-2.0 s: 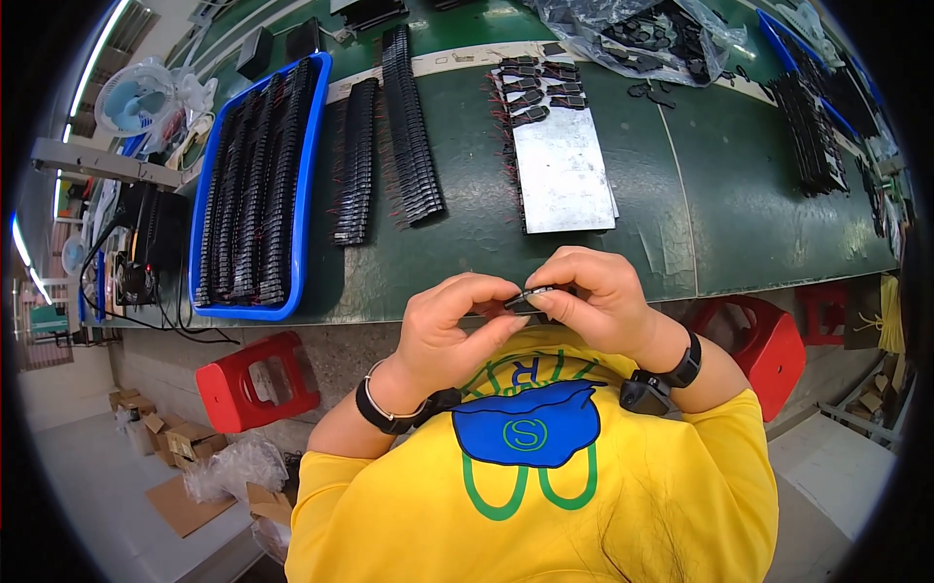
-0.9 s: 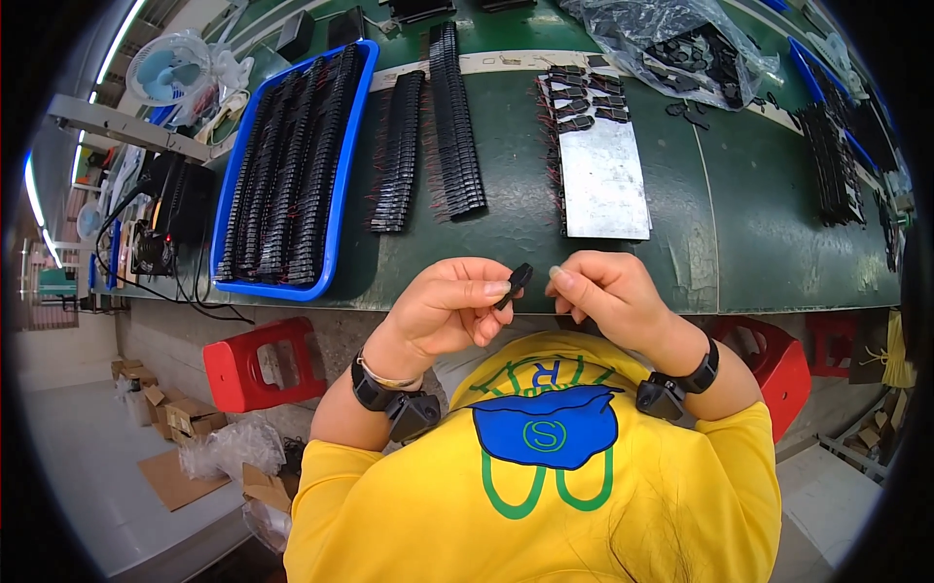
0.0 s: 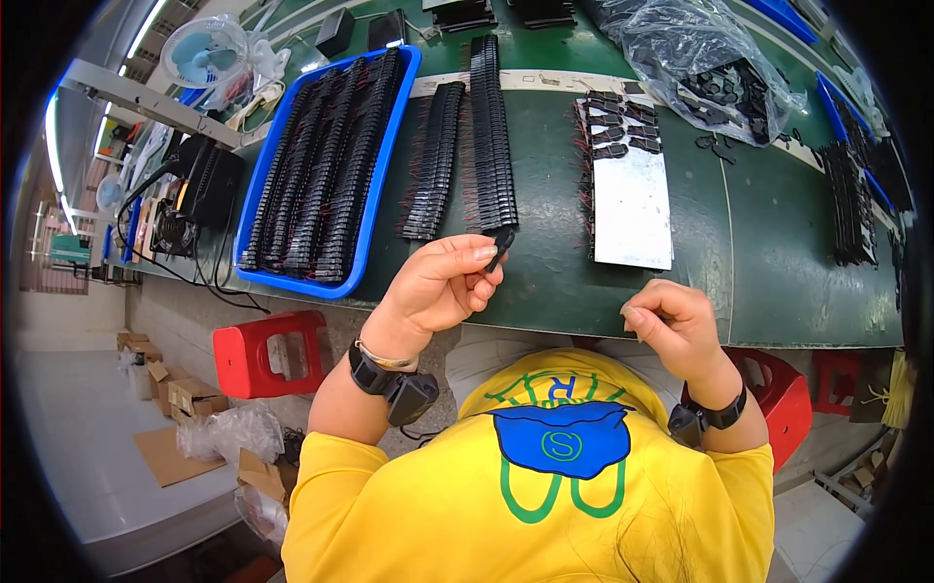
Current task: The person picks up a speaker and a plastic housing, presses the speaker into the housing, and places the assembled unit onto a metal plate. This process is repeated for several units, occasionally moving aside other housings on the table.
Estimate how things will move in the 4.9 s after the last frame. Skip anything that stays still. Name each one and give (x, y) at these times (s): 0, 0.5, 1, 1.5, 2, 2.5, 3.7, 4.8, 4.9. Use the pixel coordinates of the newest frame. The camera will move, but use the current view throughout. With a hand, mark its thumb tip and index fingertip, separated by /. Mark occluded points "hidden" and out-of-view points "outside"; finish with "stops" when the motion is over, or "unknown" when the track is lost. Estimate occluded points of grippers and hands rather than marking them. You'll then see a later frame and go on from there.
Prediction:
black assembled speaker unit: (501, 245) (546, 300) (562, 332) (556, 321) (533, 289) (504, 236) stops
black housing with wired speaker: (610, 152) (610, 152) (610, 152) (610, 152) (610, 152) (610, 152) (579, 273) (585, 305) (585, 305)
left hand: (480, 248)/(495, 249) (529, 300)/(538, 295) (546, 341)/(562, 306) (540, 329)/(543, 315) (516, 291)/(517, 282) (490, 246)/(488, 237) (538, 299)/(540, 282) (562, 308)/(573, 300) (562, 309)/(573, 300)

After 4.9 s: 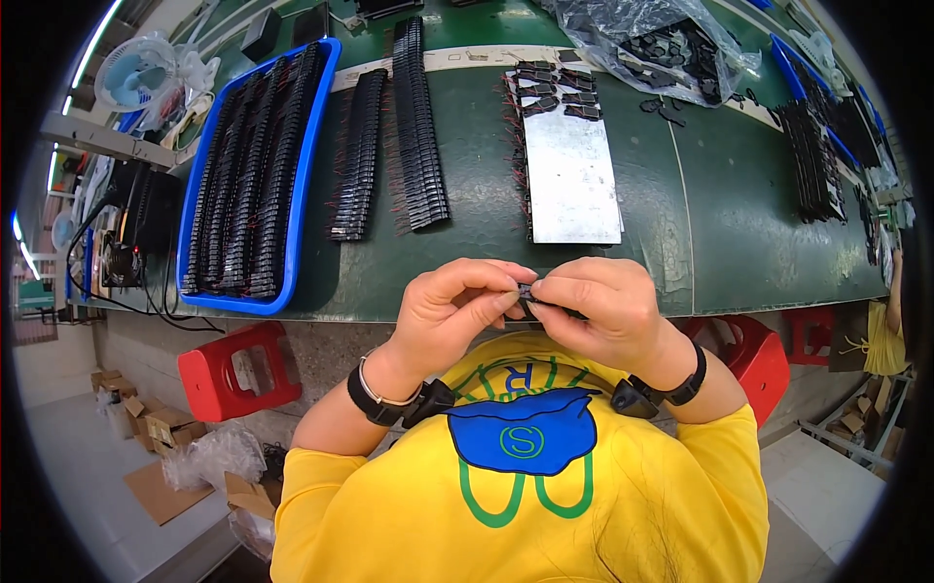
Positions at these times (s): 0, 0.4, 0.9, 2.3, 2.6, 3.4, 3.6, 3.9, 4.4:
black housing with wired speaker: (527, 291) (531, 290) (528, 284) (510, 301) (521, 297) (550, 288) (544, 292) stops
black plastic housing cover: hidden hidden (680, 115) hidden (681, 144) (592, 292) (555, 296) (543, 298) (542, 294)
left hand: (504, 298)/(514, 287) (511, 288)/(524, 278) (504, 276)/(517, 280) (476, 295)/(486, 292) unknown
right hand: (542, 301)/(542, 291) (547, 299)/(546, 295) (545, 297)/(548, 289) (671, 136)/(679, 138) (681, 157)/(683, 143) (609, 303)/(606, 273) (570, 311)/(569, 286) stops

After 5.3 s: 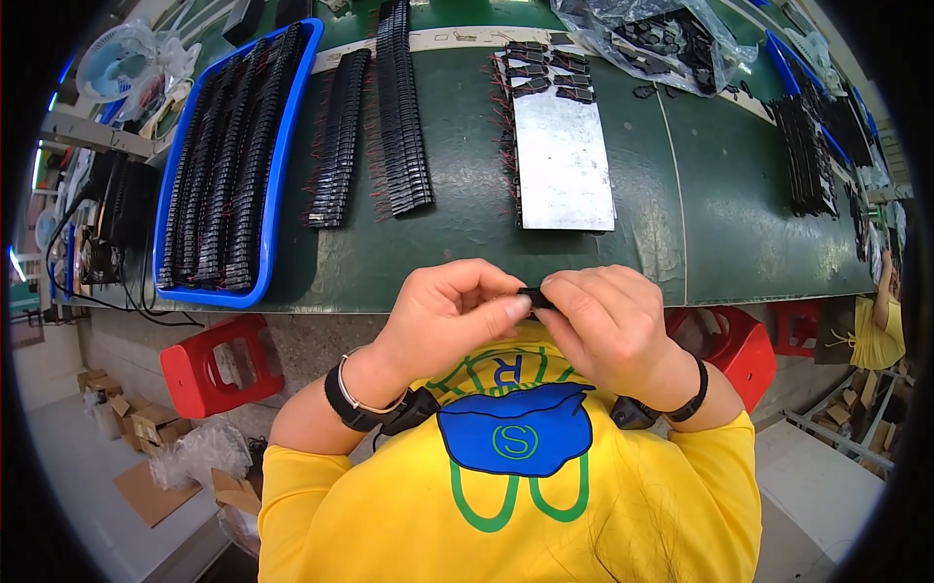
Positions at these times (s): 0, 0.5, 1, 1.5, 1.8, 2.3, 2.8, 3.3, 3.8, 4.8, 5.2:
black housing with wired speaker: (534, 297) (526, 304) (528, 301) (531, 304) (521, 304) (420, 227) (410, 216) stops
black plastic housing cover: (537, 297) (527, 303) (527, 302) (529, 304) (520, 304) (423, 227) (414, 217) hidden hidden hidden hidden
black housing with wired speaker: (575, 95) (575, 95) (575, 95) (575, 95) (575, 95) (575, 95) (575, 95) (576, 121) (517, 265) (512, 276) (514, 274)
left hand: (513, 302)/(522, 292) (502, 313)/(501, 299) (508, 317)/(505, 294) (507, 313)/(505, 297) (502, 313)/(502, 297) (407, 240)/(403, 231) (404, 229)/(397, 218) (441, 280)/(440, 268) (491, 258)/(499, 247) (483, 272)/(497, 264) (494, 265)/(505, 266)
right hand: (554, 308)/(555, 287) (535, 325)/(536, 285) (536, 309)/(548, 296) (534, 318)/(539, 294) (530, 316)/(537, 299) (558, 284)/(573, 286) (609, 128)/(624, 125) (590, 137)/(595, 118) (529, 281)/(534, 251) (532, 295)/(535, 282) (538, 290)/(537, 280)

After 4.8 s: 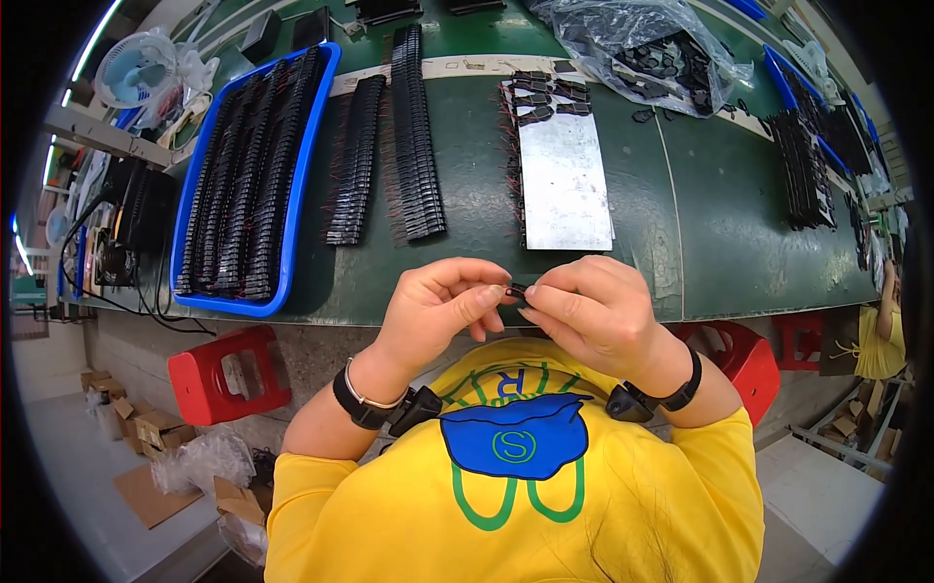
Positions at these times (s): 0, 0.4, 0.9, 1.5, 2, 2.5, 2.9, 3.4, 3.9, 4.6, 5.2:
black housing with wired speaker: (517, 291) (519, 290) (511, 303) (512, 300) (511, 293) (515, 302) (512, 301) (530, 293) (539, 298) (537, 307) (528, 307)
black plastic housing cover: hidden hidden hidden hidden hidden (671, 278) (677, 274) (682, 256) (576, 312) (544, 307) (531, 308)
handful of black plastic covers: hidden hidden hidden (646, 65) (634, 91) (657, 168) stops
left hand: (490, 288)/(503, 281) (501, 282)/(511, 283) (489, 291)/(500, 295) (480, 297)/(488, 296) (481, 292)/(490, 290) (483, 298)/(490, 297) (481, 296)/(488, 292) (491, 281)/(500, 283) (506, 288)/(517, 294) (516, 292)/(531, 296) (518, 320)/(518, 307)
right hand: (535, 310)/(538, 297) (541, 305)/(540, 295) (533, 318)/(533, 299) (624, 45)/(623, 34) (624, 133)/(619, 101) (688, 198)/(693, 164) (677, 284)/(685, 270) (686, 274)/(687, 253) (585, 322)/(581, 296) (564, 318)/(559, 295) (551, 320)/(550, 296)

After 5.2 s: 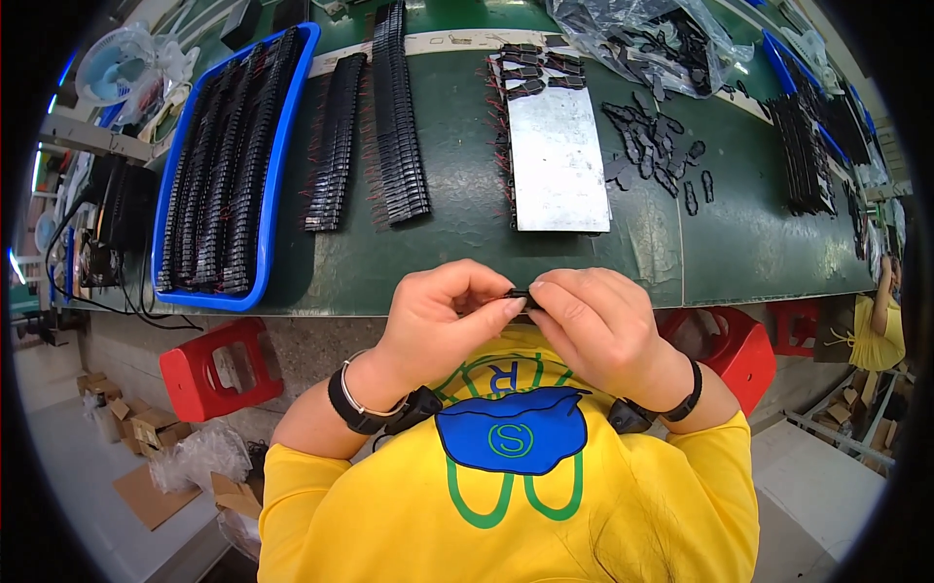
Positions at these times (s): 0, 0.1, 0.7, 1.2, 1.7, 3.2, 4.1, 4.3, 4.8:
black housing with wired speaker: (521, 296) (527, 300) (520, 313) (523, 314) (518, 316) (481, 328) (348, 255) (345, 244) (335, 233)
black plastic housing cover: (524, 296) (530, 299) (521, 313) (524, 314) (518, 316) (485, 327) (352, 253) (348, 243) (339, 232)
left hand: (510, 309)/(510, 296) (503, 311)/(504, 296) (511, 320)/(507, 303) (513, 325)/(510, 306) (504, 327)/(500, 306) (463, 343)/(431, 336) (356, 278)/(356, 267) (331, 258)/(331, 247) (315, 246)/(315, 247)
right hand: (545, 309)/(544, 284) (540, 313)/(543, 282) (533, 321)/(541, 303) (531, 321)/(535, 305) (524, 326)/(526, 305) (478, 344)/(483, 326) (505, 323)/(506, 299) (518, 329)/(521, 308) (550, 330)/(559, 314)

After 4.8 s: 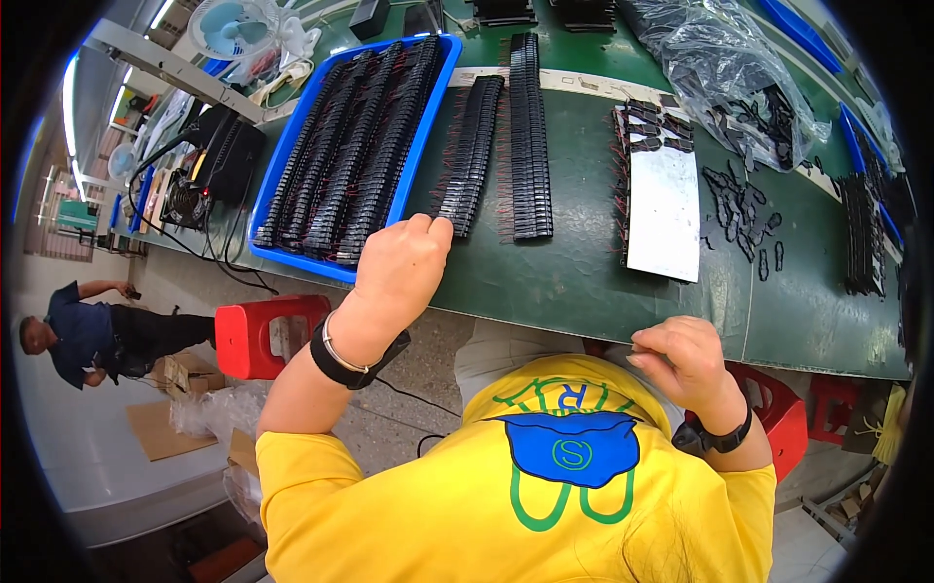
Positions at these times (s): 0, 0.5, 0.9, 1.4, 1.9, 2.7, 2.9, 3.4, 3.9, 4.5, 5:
black housing with wired speaker: (677, 144) (677, 144) (677, 144) (677, 144) (677, 144) (633, 285) (622, 294) (627, 307) (627, 317) (631, 313) (628, 326)
short row of black speaker units: (473, 153) (476, 150) (477, 138) stops
left hand: (433, 241)/(434, 241) (444, 221)/(455, 200) (455, 216)/(463, 189) (443, 219)/(459, 179) (578, 324)/(595, 305) (605, 282)/(619, 270) (599, 286)/(609, 275) (596, 306)/(607, 292) (598, 311)/(613, 303) (611, 295)/(616, 305) (589, 306)/(597, 310)
right hand: (631, 359)/(643, 345) (663, 349)/(673, 339) (678, 345)/(687, 335) (748, 301)/(757, 291) (700, 200)/(710, 176) (638, 303)/(651, 281) (630, 310)/(640, 287) (628, 321)/(634, 296) (628, 334)/(636, 317) (635, 329)/(640, 322) (656, 327)/(668, 313)

